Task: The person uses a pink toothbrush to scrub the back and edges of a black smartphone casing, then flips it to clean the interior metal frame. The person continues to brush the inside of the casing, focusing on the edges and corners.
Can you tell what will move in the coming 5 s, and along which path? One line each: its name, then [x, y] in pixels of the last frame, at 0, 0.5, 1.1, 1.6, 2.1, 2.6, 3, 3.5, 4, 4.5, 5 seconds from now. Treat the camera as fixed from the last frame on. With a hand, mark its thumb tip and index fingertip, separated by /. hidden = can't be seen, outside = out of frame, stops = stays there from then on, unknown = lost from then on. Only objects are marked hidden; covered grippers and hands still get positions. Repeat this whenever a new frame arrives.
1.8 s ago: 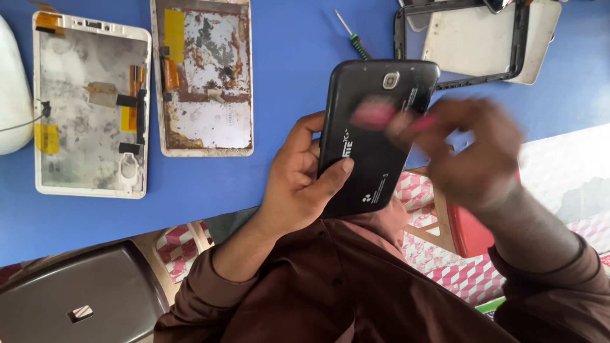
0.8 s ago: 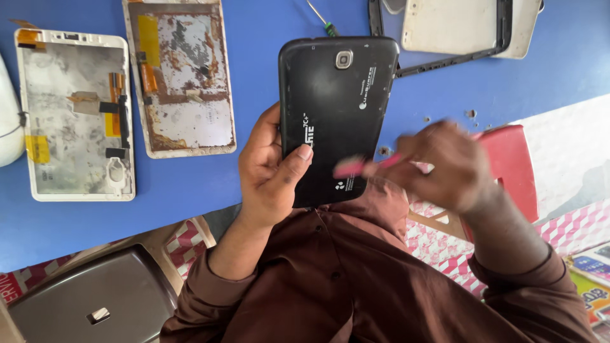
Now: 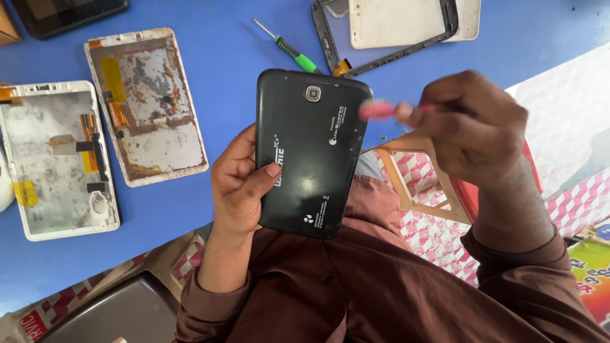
black tablet casing: [309, 154] [302, 152] [306, 154] [303, 146] [306, 147] [299, 146] [285, 134] [277, 131] [278, 130] [278, 130] [289, 146]
pink toothbrush: [424, 110] [426, 104] [423, 110] [411, 108] [410, 122] [401, 122] [374, 137] [365, 144] [363, 147] [348, 130] [377, 125]
left hand: [277, 166]/[273, 118] [271, 165]/[271, 120] [274, 171]/[271, 125] [271, 163]/[263, 117] [275, 166]/[266, 118] [272, 164]/[257, 118] [265, 162]/[246, 121] [261, 164]/[237, 125] [265, 166]/[239, 130] [266, 166]/[243, 129] [270, 178]/[249, 137]
right hand: [404, 120]/[407, 116] [398, 131]/[408, 111] [419, 107]/[401, 105] [404, 120]/[393, 113] [413, 130]/[395, 124] [408, 127]/[384, 118] [372, 151]/[360, 117] [376, 147]/[359, 111] [371, 150]/[354, 114] [350, 144]/[343, 107] [376, 133]/[375, 92]

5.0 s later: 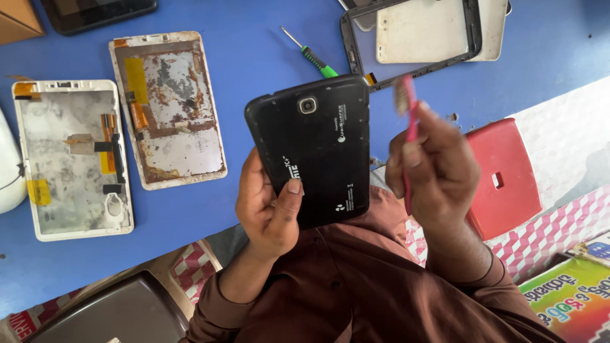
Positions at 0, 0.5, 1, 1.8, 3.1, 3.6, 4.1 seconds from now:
black tablet casing: [315, 151] [315, 126] [329, 132] [332, 150] [317, 136] [310, 125] [334, 114]
pink toothbrush: [411, 138] [372, 143] [326, 154] [350, 148] [358, 126] [362, 110] [316, 126]
left hand: [295, 182]/[276, 138] [294, 160]/[271, 112] [301, 162]/[286, 119] [306, 173]/[296, 127] [297, 162]/[275, 115] [291, 155]/[269, 107] [310, 151]/[290, 103]
right hand: [409, 146]/[414, 105] [380, 156]/[357, 139] [345, 152]/[317, 146] [386, 149]/[361, 143] [375, 138]/[354, 111] [361, 142]/[339, 120] [335, 132]/[301, 117]

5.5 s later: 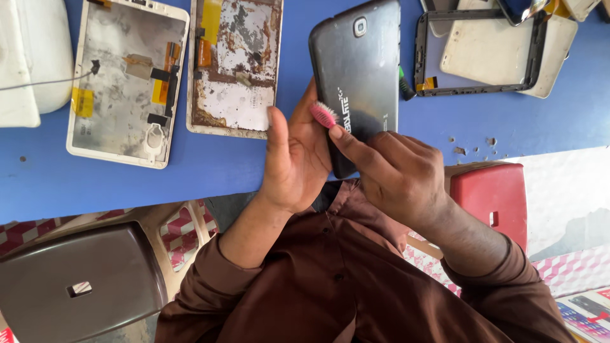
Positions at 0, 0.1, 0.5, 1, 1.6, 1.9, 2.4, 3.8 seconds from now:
black tablet casing: [358, 88] [358, 82] [374, 86] [361, 87] [366, 88] [363, 80] [323, 76] [322, 77]
pink toothbrush: [343, 137] [356, 122] [369, 120] [357, 133] [361, 144] [348, 161] [398, 152] [344, 178]
left hand: [262, 109]/[330, 69] [260, 111]/[327, 69] [279, 113]/[343, 64] [309, 105]/[335, 78] [323, 111]/[330, 69] [317, 110]/[328, 72] [303, 103]/[322, 82] [289, 102]/[316, 87]
right hand: [374, 131]/[346, 117] [375, 138]/[349, 121] [384, 133]/[363, 120] [373, 146]/[355, 129] [366, 160]/[350, 149] [369, 159]/[360, 139] [396, 152]/[389, 138] [363, 173]/[354, 155]

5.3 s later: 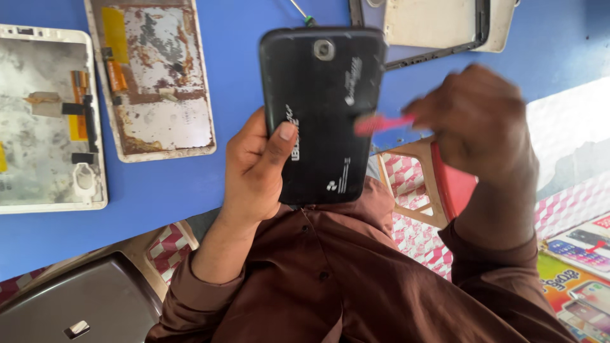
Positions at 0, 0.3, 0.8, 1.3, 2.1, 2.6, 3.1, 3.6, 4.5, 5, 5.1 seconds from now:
black tablet casing: [322, 116] [338, 124] [339, 129] [291, 109] [304, 111] [281, 95] [259, 85] [270, 88] [241, 88] [247, 90] [249, 88]
pink toothbrush: [408, 120] [389, 151] [383, 156] [405, 140] [403, 145] [414, 137] [332, 167] [305, 134] [329, 159] [338, 172] [366, 139]
left hand: [291, 126]/[299, 129] [305, 136]/[313, 134] [308, 139]/[318, 139] [251, 124]/[269, 109] [265, 126]/[281, 108] [251, 112]/[265, 99] [249, 125]/[249, 94] [229, 132]/[249, 81] [200, 115]/[233, 81] [205, 116]/[238, 83] [201, 113]/[238, 85]
right hand: [440, 110]/[419, 120] [399, 148]/[390, 142] [408, 141]/[399, 148] [397, 142]/[405, 127] [418, 136]/[399, 128] [410, 135]/[417, 117] [349, 163]/[325, 158] [325, 135]/[297, 125] [347, 154]/[325, 147] [359, 161]/[332, 162] [364, 132]/[356, 125]

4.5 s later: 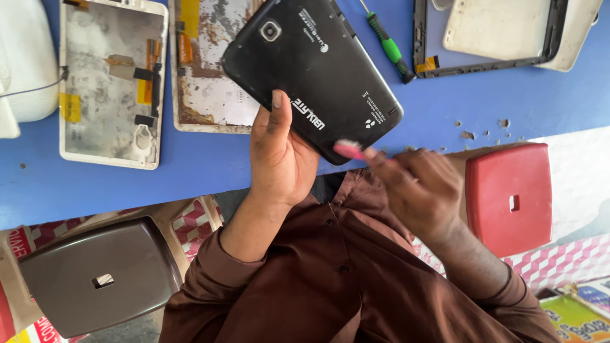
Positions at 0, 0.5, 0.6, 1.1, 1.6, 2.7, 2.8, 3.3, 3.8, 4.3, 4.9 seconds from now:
black tablet casing: [313, 76] [316, 79] [318, 78] [318, 79] [331, 89] [263, 149] [259, 144] [311, 100] [348, 94] [361, 128] [364, 138]
pink toothbrush: [376, 160] [383, 174] [418, 147] [388, 181] [431, 130] [415, 119] [411, 136] [428, 132] [438, 144] [538, 124] [492, 92]
left hand: [273, 94]/[305, 69] [274, 96]/[308, 71] [272, 92]/[308, 74] [271, 100]/[306, 72] [284, 100]/[309, 65] [252, 110]/[307, 92] [242, 109]/[305, 91] [281, 95]/[304, 74] [310, 126]/[317, 90] [328, 127]/[336, 84] [331, 126]/[346, 94]
right hand: [393, 159]/[375, 148] [404, 168]/[380, 163] [416, 140]/[412, 132] [384, 168]/[372, 163] [427, 131]/[432, 126] [401, 125]/[372, 109] [372, 142]/[354, 114] [373, 145]/[367, 126] [379, 153]/[384, 145] [516, 127]/[563, 71] [501, 86]/[471, 78]

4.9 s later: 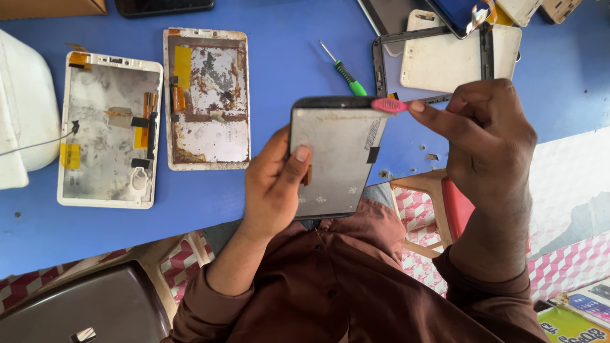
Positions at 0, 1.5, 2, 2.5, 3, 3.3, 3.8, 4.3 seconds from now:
black tablet casing: [335, 158] [283, 157] [339, 158] [333, 153] [335, 156] [333, 159] [336, 161] [339, 160]
pink toothbrush: [429, 111] [422, 127] [413, 93] [390, 119] [369, 116] [364, 122] [377, 112] [415, 118]
left hand: [306, 150]/[316, 124] [273, 157]/[269, 150] [309, 151]/[315, 124] [306, 148]/[310, 121] [312, 154]/[311, 124] stops
right hand: [436, 105]/[410, 101] [407, 129]/[398, 122] [433, 111]/[413, 94] [391, 112]/[381, 112] [378, 114]/[359, 109] [376, 124]/[352, 120] [378, 114]/[361, 111] [403, 122]/[399, 114]

